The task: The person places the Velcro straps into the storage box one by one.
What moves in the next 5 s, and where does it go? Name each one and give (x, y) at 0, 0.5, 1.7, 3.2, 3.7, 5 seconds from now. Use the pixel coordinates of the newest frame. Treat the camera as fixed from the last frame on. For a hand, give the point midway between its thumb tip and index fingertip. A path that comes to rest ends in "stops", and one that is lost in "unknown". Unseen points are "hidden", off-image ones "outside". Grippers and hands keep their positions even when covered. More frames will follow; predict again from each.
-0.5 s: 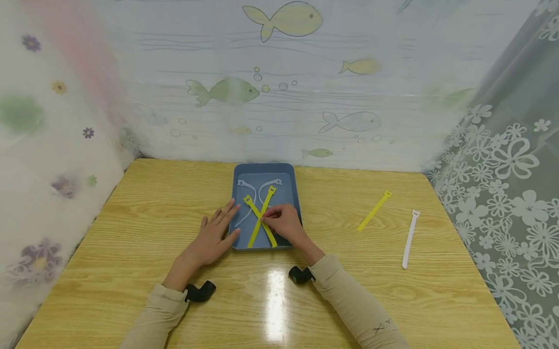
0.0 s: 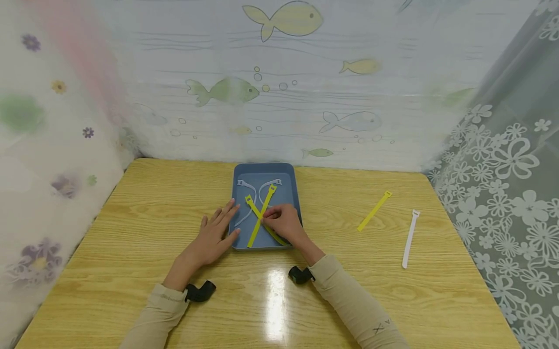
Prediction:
right hand: (259, 219) (258, 215) (323, 187) (381, 201) (376, 206) (378, 211)

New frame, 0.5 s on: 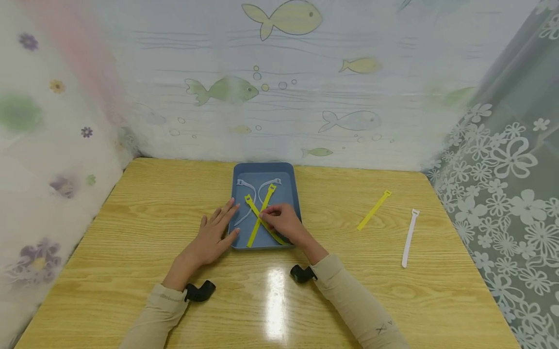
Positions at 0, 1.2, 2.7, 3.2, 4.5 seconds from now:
right hand: (258, 215) (323, 186) (381, 201) (376, 206) (378, 210)

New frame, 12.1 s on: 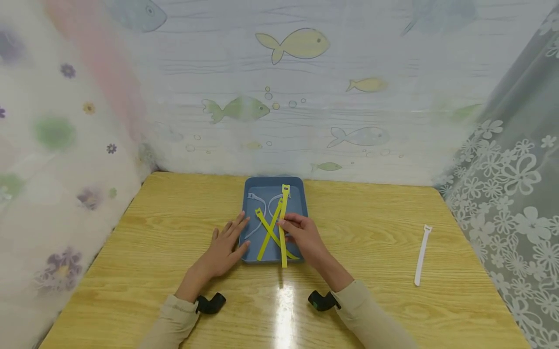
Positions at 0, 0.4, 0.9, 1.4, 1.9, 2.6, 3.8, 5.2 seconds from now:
yellow Velcro strap: (282, 224) (280, 216) (278, 213) (274, 205) (274, 196) (274, 197) (272, 204) (273, 208)
right hand: (277, 220) (277, 215) (275, 209) (270, 199) (271, 191) (270, 191) (269, 200) (266, 189)

